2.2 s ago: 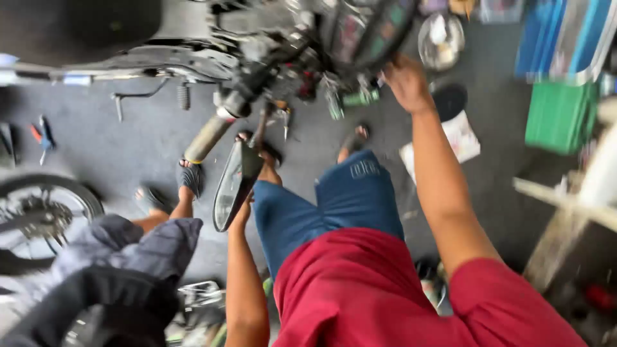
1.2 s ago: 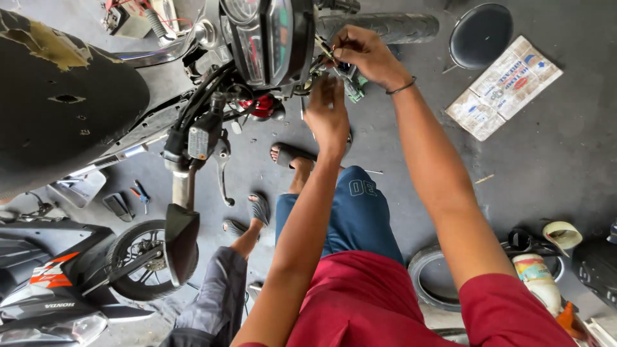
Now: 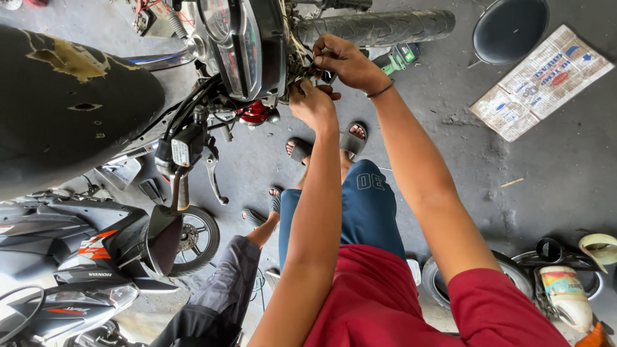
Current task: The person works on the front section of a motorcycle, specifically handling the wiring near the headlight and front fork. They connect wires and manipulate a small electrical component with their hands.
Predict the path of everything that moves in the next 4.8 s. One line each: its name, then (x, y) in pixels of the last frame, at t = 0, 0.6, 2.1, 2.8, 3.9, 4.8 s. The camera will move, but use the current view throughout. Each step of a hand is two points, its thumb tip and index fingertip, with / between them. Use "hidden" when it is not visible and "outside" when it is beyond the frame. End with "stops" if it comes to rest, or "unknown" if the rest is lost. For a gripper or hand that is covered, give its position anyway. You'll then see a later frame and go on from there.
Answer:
black relay with socket and coloured wires: (327, 75) (329, 72) (330, 74) (333, 57) (324, 46) (328, 55)
cream motorcycle harness wires: (300, 50) (300, 50) (300, 50) (305, 36) (299, 37) (300, 45)
left hand: (304, 84)/(318, 81) (309, 81)/(314, 76) (316, 95)/(315, 89) (310, 88)/(305, 83) (313, 71)/(312, 64) (319, 60)/(309, 59)
right hand: (313, 59)/(316, 58) (317, 58)/(318, 59) (318, 64)/(320, 67) (334, 64)/(327, 50) (314, 48)/(315, 48) (322, 60)/(320, 58)

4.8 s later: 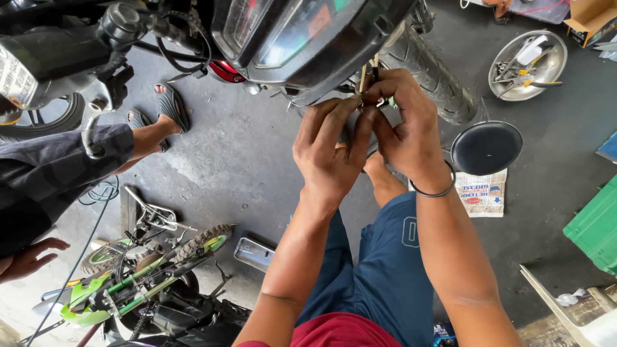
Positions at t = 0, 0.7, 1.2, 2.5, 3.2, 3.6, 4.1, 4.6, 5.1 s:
black relay with socket and coloured wires: (378, 102) (387, 88) (386, 81) (399, 83) (393, 82) (397, 86) (412, 87) (420, 90) (409, 92)
cream motorcycle harness wires: (366, 75) (383, 57) (379, 49) (387, 49) (383, 48) (387, 46) (384, 44) (382, 47) (381, 48)
left hand: (368, 106)/(358, 97) (349, 110)/(367, 124) (355, 116)/(359, 117) (362, 121)/(363, 122) (363, 118)/(365, 118) (376, 123)/(378, 125) (368, 89)/(380, 85) (329, 99)/(339, 109) (349, 95)/(346, 112)
right hand: (366, 98)/(367, 98) (376, 101)/(378, 103) (373, 101)/(375, 101) (379, 107)/(382, 108) (381, 108)/(383, 108) (390, 112)/(393, 112) (422, 109)/(425, 113) (430, 90)/(440, 96) (425, 93)/(434, 89)

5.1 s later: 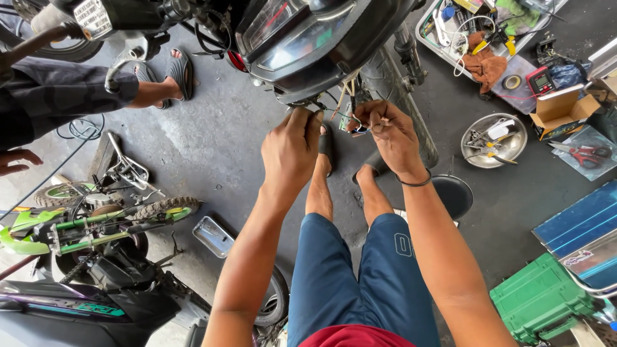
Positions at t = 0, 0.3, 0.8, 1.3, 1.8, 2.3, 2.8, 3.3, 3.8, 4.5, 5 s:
black relay with socket and coloured wires: (361, 127) (360, 129) (361, 127) (357, 121) (361, 127) (349, 115) (349, 117) (344, 134) (403, 102) (419, 94) (416, 115)
left hand: (316, 115)/(313, 127) (324, 126)/(333, 116) (317, 115)/(314, 118) (313, 114)/(316, 125) (305, 119)/(316, 135) (327, 127)/(323, 118) (334, 110)/(335, 107) (335, 120)/(338, 115) (347, 118)/(347, 117) (382, 75)/(364, 63) (387, 97)/(359, 111)
right hand: (371, 132)/(378, 131) (371, 131)/(378, 131) (369, 127)/(373, 130) (362, 124)/(368, 126) (375, 131)/(377, 131) (372, 130)/(370, 127) (363, 131)/(362, 113) (350, 138)/(351, 116) (399, 97)/(391, 94) (423, 100)/(409, 82) (420, 129)/(398, 101)

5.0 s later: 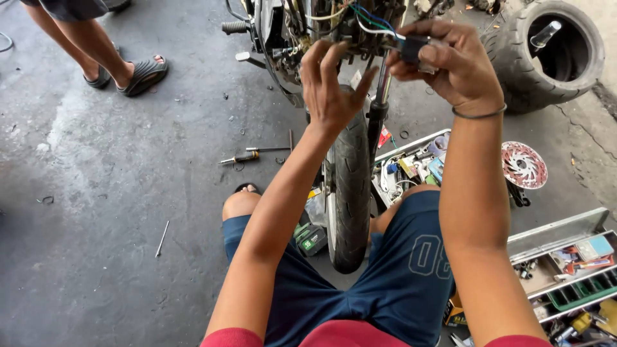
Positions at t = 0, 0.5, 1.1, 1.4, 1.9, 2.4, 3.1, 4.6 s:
black relay with socket and coloured wires: (415, 50) (413, 29) (366, 84) (348, 90) (311, 77) (322, 89) (352, 96) (385, 103)
cream motorcycle harness wires: (333, 13) (333, 13) (337, 8) (339, 10) (338, 12) (333, 17) (341, 14) (367, 35)
left hand: (374, 64)/(344, 45) (372, 43)/(352, 18) (322, 22)/(320, 4) (321, 20)/(323, 26) (318, 19)/(318, 35) (318, 21)/(319, 33) (326, 28)/(326, 30) (345, 67)/(347, 57)
right hand: (420, 55)/(398, 35) outside/(390, 21) (366, 100)/(366, 70) (347, 108)/(350, 65) (326, 38)/(335, 37) (328, 39)/(330, 47) (341, 44)/(345, 55) (378, 68)/(380, 75)

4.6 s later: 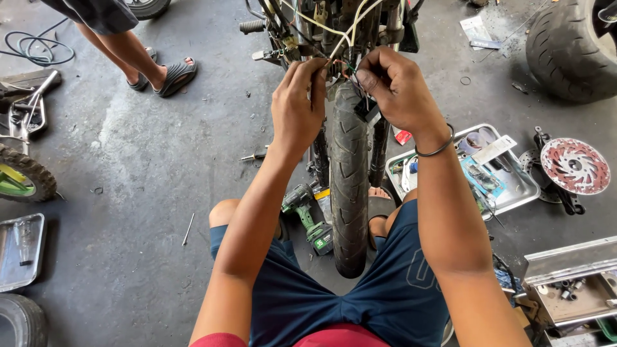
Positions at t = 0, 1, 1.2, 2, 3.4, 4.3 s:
black relay with socket and coloured wires: (368, 110) (365, 120) (363, 121) (370, 111) (364, 100) (364, 99)
left hand: (323, 73)/(325, 62) (343, 72)/(341, 57) (337, 76)/(334, 64) (329, 75)/(328, 72) (323, 68)/(319, 65) (315, 69)/(325, 60)
right hand: (359, 72)/(363, 80) (381, 69)/(381, 71) (381, 72)/(381, 72) (350, 68)/(348, 69) (331, 60)/(337, 70) (332, 57)/(338, 69)

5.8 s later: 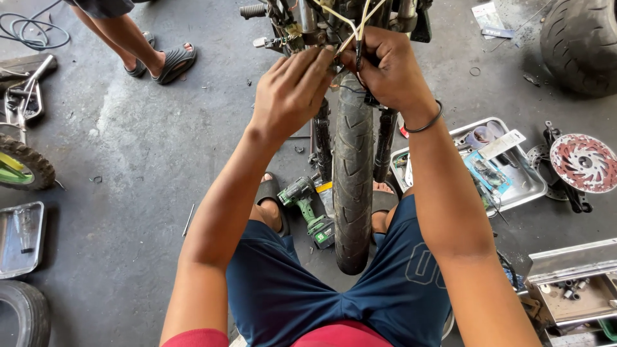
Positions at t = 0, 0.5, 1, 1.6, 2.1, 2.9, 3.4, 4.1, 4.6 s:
black relay with socket and coloured wires: (371, 99) (370, 103) (369, 104) (377, 116) (357, 112) (356, 131) (363, 124) (365, 127) (364, 132)
cream motorcycle harness wires: (358, 32) (356, 36) (357, 32) (363, 44) (356, 48) stops
left hand: (329, 70)/(327, 48) (324, 69)/(327, 55) (316, 62)/(327, 82) (320, 93)/(350, 84) (339, 98)/(339, 98) (329, 121)/(320, 103) (329, 111)/(332, 131) (334, 126)/(332, 108) (330, 118)/(334, 114)
right hand: (340, 54)/(352, 68) (342, 56)/(351, 69) (342, 58)/(351, 73) (357, 70)/(360, 78) (378, 66)/(382, 46) (338, 112)/(335, 113) (339, 112)/(338, 114) (342, 114)/(341, 114) (347, 111)/(347, 112)

